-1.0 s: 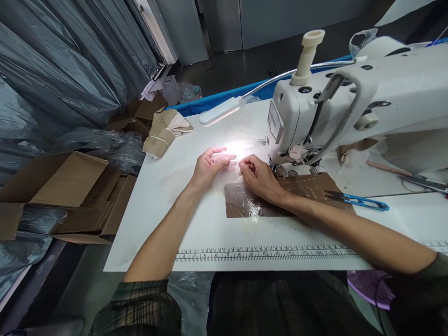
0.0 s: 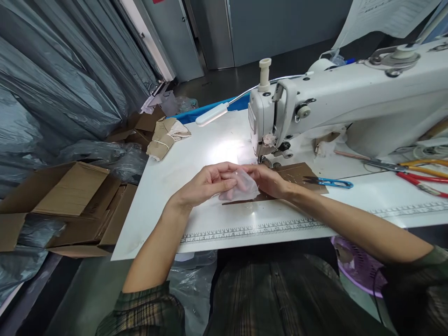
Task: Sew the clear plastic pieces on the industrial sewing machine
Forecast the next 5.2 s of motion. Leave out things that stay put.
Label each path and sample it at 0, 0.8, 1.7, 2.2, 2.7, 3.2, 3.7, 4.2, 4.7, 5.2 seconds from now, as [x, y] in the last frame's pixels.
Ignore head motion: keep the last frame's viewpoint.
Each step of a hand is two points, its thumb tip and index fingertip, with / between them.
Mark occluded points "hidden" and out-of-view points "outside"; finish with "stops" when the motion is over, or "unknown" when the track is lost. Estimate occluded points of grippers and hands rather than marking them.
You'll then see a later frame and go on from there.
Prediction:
clear plastic piece: [239, 186] [252, 177] [260, 183] [255, 186] [245, 181] [254, 181] [257, 183] stops
left hand: [241, 184]/[247, 175] [244, 153]/[246, 153] [257, 178]/[258, 178] [250, 171]/[249, 172] unknown
right hand: [245, 173]/[232, 182] [267, 174]/[266, 175] [277, 175]/[269, 174] [260, 184]/[265, 189] [263, 183]/[258, 175] [269, 179]/[257, 174] [271, 190]/[257, 186] [272, 177]/[258, 174] [272, 178]/[258, 174] [271, 188]/[256, 183]

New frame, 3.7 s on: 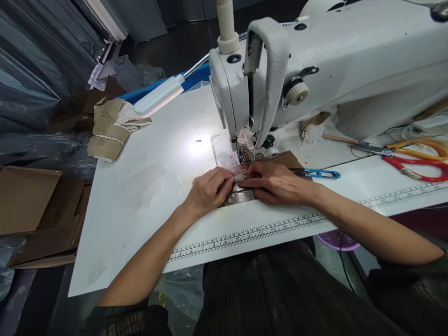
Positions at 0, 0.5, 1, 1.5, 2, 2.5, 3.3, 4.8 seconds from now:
left hand: [233, 183]/[236, 181] [236, 189]/[242, 187] [235, 189]/[242, 188] [235, 182]/[240, 178] [237, 191]/[241, 188] [237, 191]/[241, 189] [237, 192]/[235, 175] [239, 181]/[238, 168]
right hand: [253, 191]/[237, 187] [254, 175]/[237, 171] [255, 176]/[238, 171] [253, 188]/[236, 183] [259, 175]/[241, 172] [255, 178]/[240, 173] [257, 187]/[243, 187] [257, 186]/[242, 185]

